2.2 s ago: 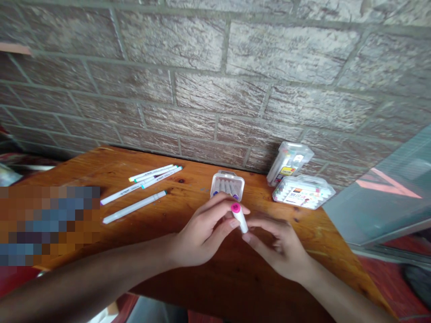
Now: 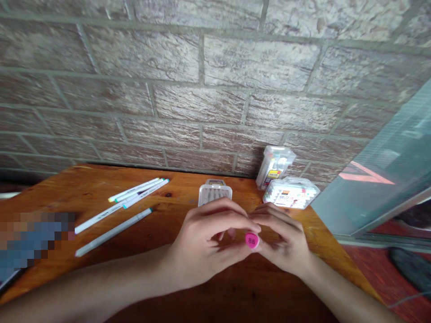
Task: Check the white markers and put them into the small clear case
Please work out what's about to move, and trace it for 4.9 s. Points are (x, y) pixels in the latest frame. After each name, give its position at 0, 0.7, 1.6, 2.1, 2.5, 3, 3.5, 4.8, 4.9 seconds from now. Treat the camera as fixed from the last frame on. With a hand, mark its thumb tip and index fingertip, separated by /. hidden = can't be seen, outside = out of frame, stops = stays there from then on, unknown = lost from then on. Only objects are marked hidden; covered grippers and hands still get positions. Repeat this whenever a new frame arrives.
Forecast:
white marker with pink ends: (252, 239) (258, 203) (220, 199) (225, 205) (226, 207) (225, 209) (227, 208) (251, 159) (250, 157)
left hand: (259, 244)/(259, 233) (226, 199)/(232, 194) (226, 193)/(222, 199) (230, 196)/(223, 203) (231, 196)/(225, 203) (231, 197)/(227, 201) (231, 196)/(227, 200) (228, 179)/(233, 181) (225, 173)/(228, 180)
right hand: (250, 233)/(248, 227) (265, 211)/(271, 203) (219, 202)/(213, 188) (224, 201)/(222, 206) (225, 202)/(224, 207) (225, 206)/(224, 212) (224, 205)/(223, 211) (274, 138)/(269, 138) (274, 143)/(269, 136)

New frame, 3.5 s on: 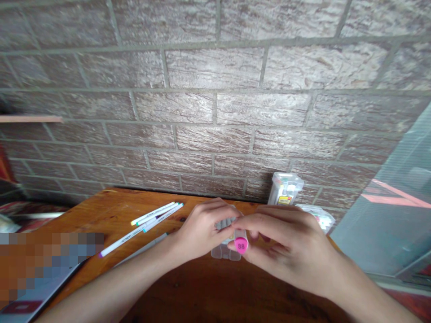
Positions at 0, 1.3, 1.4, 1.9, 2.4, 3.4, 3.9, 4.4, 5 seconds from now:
white marker with pink ends: (240, 239) (258, 193) (258, 192) (256, 192) (254, 194) (252, 195) (258, 198) (241, 219) (219, 229)
left hand: (242, 226)/(240, 229) (240, 210)/(244, 211) (237, 204)/(240, 210) (223, 195)/(232, 194) (219, 192)/(231, 193) (217, 192)/(229, 192) (226, 200)/(231, 201) (224, 197)/(226, 201) (222, 201)/(225, 209)
right hand: (238, 237)/(237, 242) (276, 177)/(272, 176) (277, 181)/(272, 175) (280, 198)/(276, 188) (278, 201)/(272, 196) (278, 200)/(267, 198) (280, 199)/(277, 192) (249, 223)/(252, 222) (222, 233)/(228, 246)

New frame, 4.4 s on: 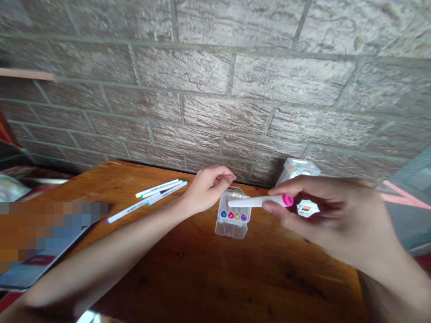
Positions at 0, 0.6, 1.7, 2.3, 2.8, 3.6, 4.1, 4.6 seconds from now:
white marker with pink ends: (259, 202) (228, 209) (229, 212) (228, 210) stops
left hand: (234, 177)/(236, 183) (231, 181)/(234, 190) (233, 184)/(235, 193) (233, 184)/(235, 192) (230, 182)/(232, 190) (225, 174)/(212, 186) (221, 175)/(205, 181) (210, 191)/(198, 194)
right hand: (268, 207)/(271, 206) (231, 214)/(237, 226) (226, 217)/(232, 215) (233, 213)/(228, 213) (252, 193)/(249, 200) (254, 183)/(266, 197) (253, 184)/(264, 198) (262, 186)/(273, 201)

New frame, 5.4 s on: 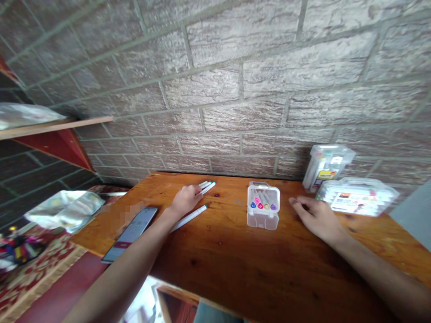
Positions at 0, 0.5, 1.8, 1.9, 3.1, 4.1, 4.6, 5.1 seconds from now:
white marker with teal ends: (203, 191) (210, 177) (284, 206) (284, 207) (284, 211) (286, 209) stops
left hand: (203, 195)/(201, 192) (211, 183)/(211, 180) (262, 208)/(268, 203) (262, 209)/(270, 203) (261, 204)/(264, 206) (263, 204)/(265, 205) (267, 205)/(267, 204) (269, 210)/(267, 204)
right hand: (289, 201)/(301, 215) (300, 193)/(307, 210) (306, 209)/(300, 204) (307, 208)/(300, 206) (304, 212)/(301, 210) (308, 213)/(301, 210) (309, 211)/(304, 206) (308, 215)/(304, 205)

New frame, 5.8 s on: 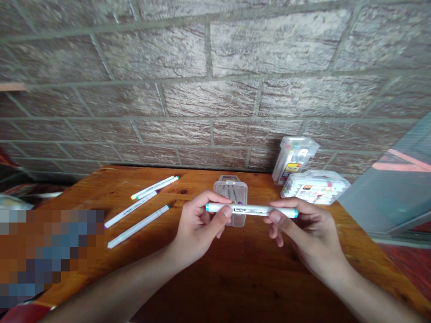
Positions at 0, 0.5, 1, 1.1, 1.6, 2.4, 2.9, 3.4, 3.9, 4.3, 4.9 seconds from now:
white marker with teal ends: (251, 211) (252, 208) (252, 210) (252, 209) (252, 204) (251, 200) (251, 199) (251, 200) (250, 199) (250, 199) (250, 204)
left hand: (232, 207)/(230, 206) (230, 204)/(231, 202) (234, 207)/(232, 205) (232, 206)/(232, 204) (224, 199)/(228, 196) (213, 194)/(227, 190) (209, 192)/(226, 188) (211, 193)/(226, 189) (210, 192)/(224, 186) (209, 191)/(224, 186) (231, 203)/(229, 199)
right hand: (270, 214)/(268, 206) (273, 209)/(269, 204) (271, 211)/(269, 206) (272, 209)/(269, 205) (282, 202)/(274, 198) (289, 198)/(276, 193) (293, 199)/(279, 192) (292, 199)/(279, 193) (293, 197)/(279, 190) (293, 197)/(277, 190) (273, 208)/(271, 201)

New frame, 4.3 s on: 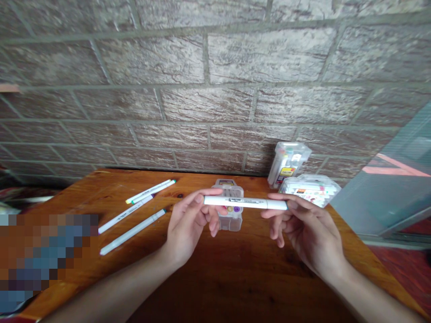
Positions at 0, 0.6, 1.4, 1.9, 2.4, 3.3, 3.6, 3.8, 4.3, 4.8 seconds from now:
white marker with teal ends: (246, 203) (246, 208) (248, 211) (248, 212) (247, 213) (248, 210) (247, 206) (247, 204) stops
left hand: (206, 195)/(221, 191) (227, 207)/(226, 203) (226, 211)/(227, 205) (229, 214)/(229, 208) (229, 216)/(228, 209) (224, 209)/(227, 205) (216, 204)/(221, 198) (211, 200)/(219, 196) (208, 198)/(221, 193) (208, 198)/(221, 192)
right hand: (286, 201)/(272, 194) (268, 212)/(266, 205) (269, 212)/(269, 206) (265, 214)/(269, 209) (263, 217)/(268, 210) (270, 212)/(269, 207) (276, 207)/(269, 201) (281, 204)/(270, 198) (286, 200)/(274, 194) (286, 198)/(273, 195)

